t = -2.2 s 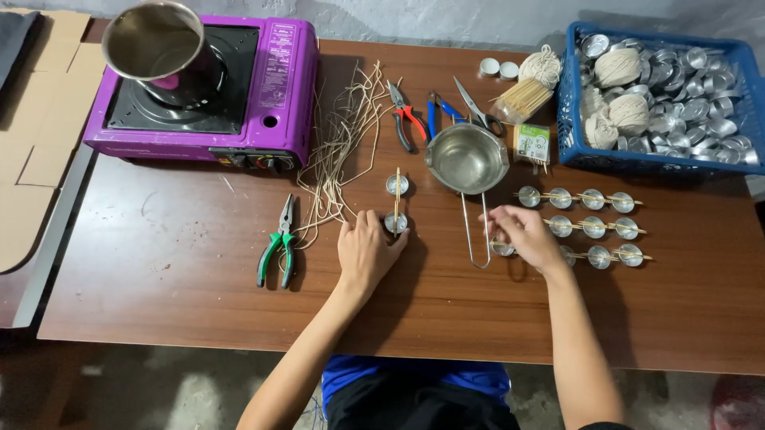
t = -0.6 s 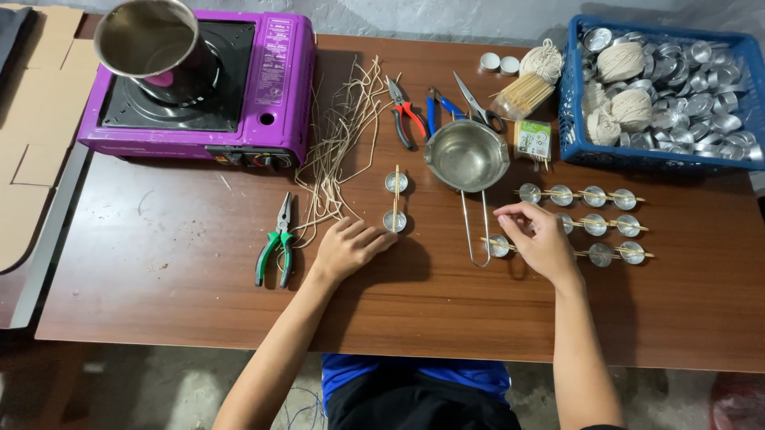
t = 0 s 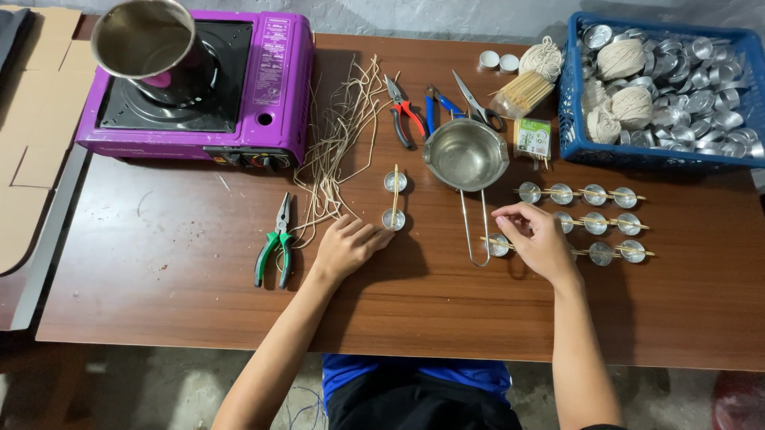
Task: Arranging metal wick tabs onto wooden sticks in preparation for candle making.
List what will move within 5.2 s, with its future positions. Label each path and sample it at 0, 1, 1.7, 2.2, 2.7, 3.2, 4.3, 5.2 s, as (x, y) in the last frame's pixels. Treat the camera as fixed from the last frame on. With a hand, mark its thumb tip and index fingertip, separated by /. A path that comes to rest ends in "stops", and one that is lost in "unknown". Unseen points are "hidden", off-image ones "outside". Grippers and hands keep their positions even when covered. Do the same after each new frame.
tealight tin with wooden wick sticks: (393, 219) (394, 221) (395, 220) (399, 232) stops
left hand: (391, 233)/(387, 232) (381, 220)/(378, 211) (389, 233)/(390, 195) (390, 247)/(393, 201) (391, 248)/(392, 198) (389, 250)/(389, 196) (374, 178)/(387, 169) (381, 180)/(394, 169)
right hand: (496, 222)/(492, 217) (499, 222)/(495, 217) (390, 253)/(413, 224) (392, 259)/(407, 211) (395, 257)/(403, 212) (390, 260)/(413, 213) (413, 213)/(399, 204) (410, 212)/(396, 201)

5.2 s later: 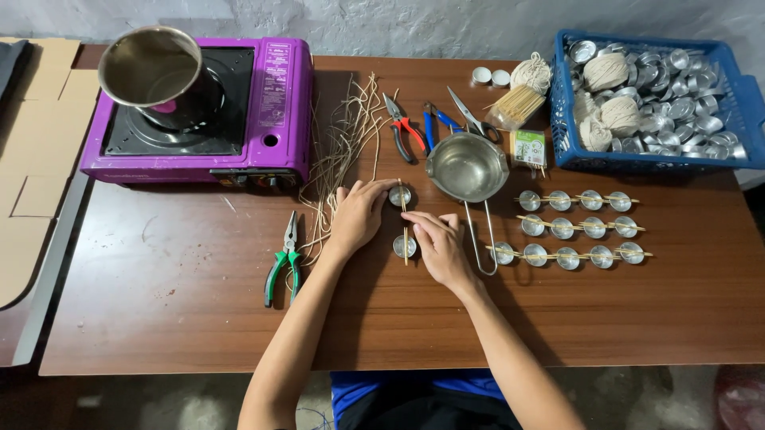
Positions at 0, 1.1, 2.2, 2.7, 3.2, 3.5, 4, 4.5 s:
left hand: (385, 194)/(397, 184) (396, 211)/(388, 208) (400, 228)/(399, 226) (400, 225)/(398, 222) (397, 221)/(393, 218) (398, 219)/(392, 221) (398, 218)/(391, 221) (394, 214)/(388, 217)
right hand: (415, 225)/(401, 215) (406, 271)/(426, 246) (406, 269)/(413, 267) (402, 275)/(418, 268) (459, 282)/(462, 283) (483, 243)/(504, 220) (464, 217)/(459, 220) (471, 236)/(475, 237)

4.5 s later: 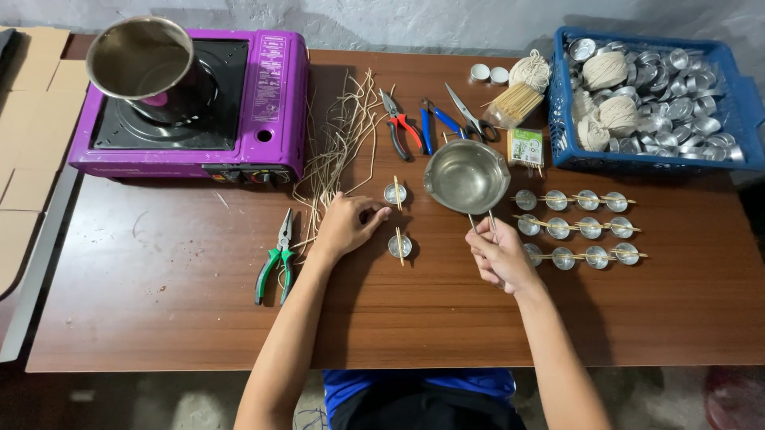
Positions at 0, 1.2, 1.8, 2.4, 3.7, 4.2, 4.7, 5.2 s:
steel pouring pot with wire handle: (466, 178) (455, 219) stops
right hand: (468, 235)/(472, 236) (467, 283)/(473, 280) stops

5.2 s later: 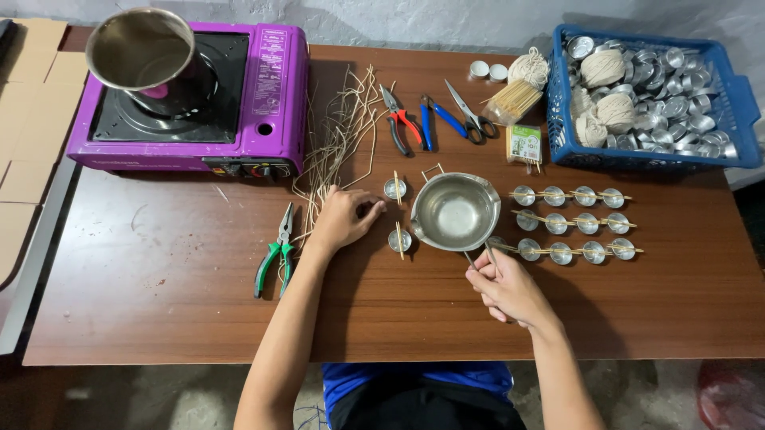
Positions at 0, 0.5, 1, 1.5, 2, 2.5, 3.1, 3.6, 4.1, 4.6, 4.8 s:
steel pouring pot with wire handle: (455, 213) (459, 212) (459, 211) (459, 211) (459, 212) (460, 212) (462, 209) (463, 207) (461, 198) (459, 178) (461, 172)
tealight tin with wooden wick sticks: (400, 240) (400, 240) (401, 240) (400, 239) (398, 231) (397, 226) stops
left hand: (385, 205)/(381, 205) (390, 260)/(386, 227) (395, 257)/(388, 229) (393, 254)/(389, 230) (393, 248)/(389, 223) (393, 243)/(387, 218) (394, 241)/(388, 215) (394, 240)/(388, 215) (393, 244)/(388, 215) (389, 228)/(387, 214) (390, 227)/(387, 213)
right hand: (467, 275)/(473, 272) (470, 274)/(473, 270) (471, 273)/(475, 269) (472, 273)/(475, 270) (472, 275)/(474, 271) (472, 274)/(475, 270) (468, 269)/(472, 268) (465, 264)/(470, 266) (464, 253)/(466, 255) (462, 229)/(466, 233) (464, 224)/(468, 226)

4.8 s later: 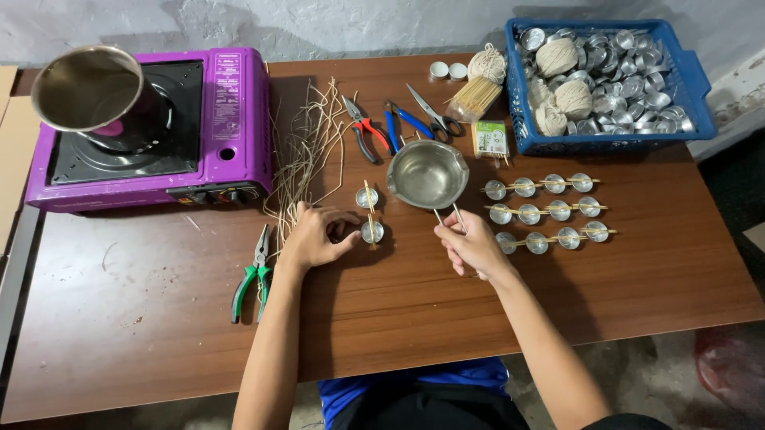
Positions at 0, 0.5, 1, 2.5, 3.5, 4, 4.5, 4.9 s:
tealight tin with wooden wick sticks: (472, 243) (472, 243) (472, 243) (469, 236) (378, 275) stops
left hand: (362, 239)/(359, 225) (360, 235)/(359, 225) (359, 235)/(359, 226) (355, 226)/(356, 222) (352, 222)/(353, 219) (335, 214)/(332, 207) (381, 308)/(366, 258) (387, 308)/(373, 256)
right hand: (435, 227)/(440, 229) (449, 212)/(450, 222) (503, 233)/(500, 221) (469, 256)/(469, 228) (400, 275)/(378, 276) (400, 305)/(396, 265) (395, 299)/(389, 270) (389, 298)/(384, 268)

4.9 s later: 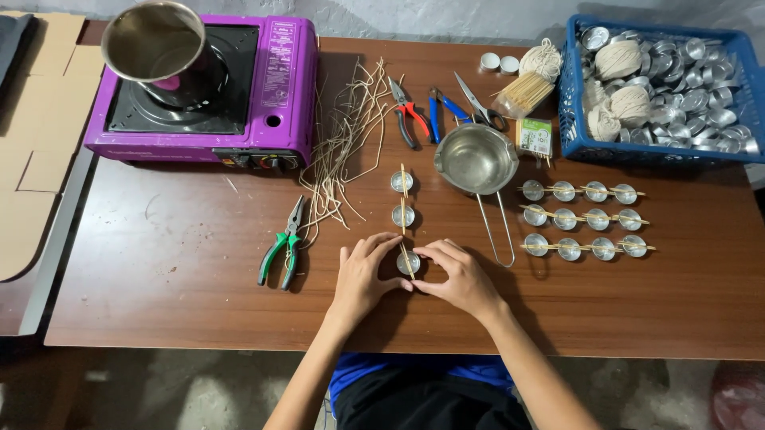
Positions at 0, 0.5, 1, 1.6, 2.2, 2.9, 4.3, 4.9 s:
steel pouring pot with wire handle: (476, 160) (476, 160) (476, 160) (476, 160) (476, 160) (476, 160) (475, 183) (466, 221)
left hand: (409, 291)/(401, 239) (410, 299)/(406, 245) (406, 289)/(405, 246) (404, 284)/(384, 256) (401, 273)/(382, 256) stops
right hand: (413, 282)/(412, 251) (414, 288)/(415, 254) (408, 292)/(413, 255) (414, 279)/(414, 255) (412, 271)/(413, 252) (425, 288)/(425, 265) (484, 235)/(487, 246) (481, 283)/(484, 289)

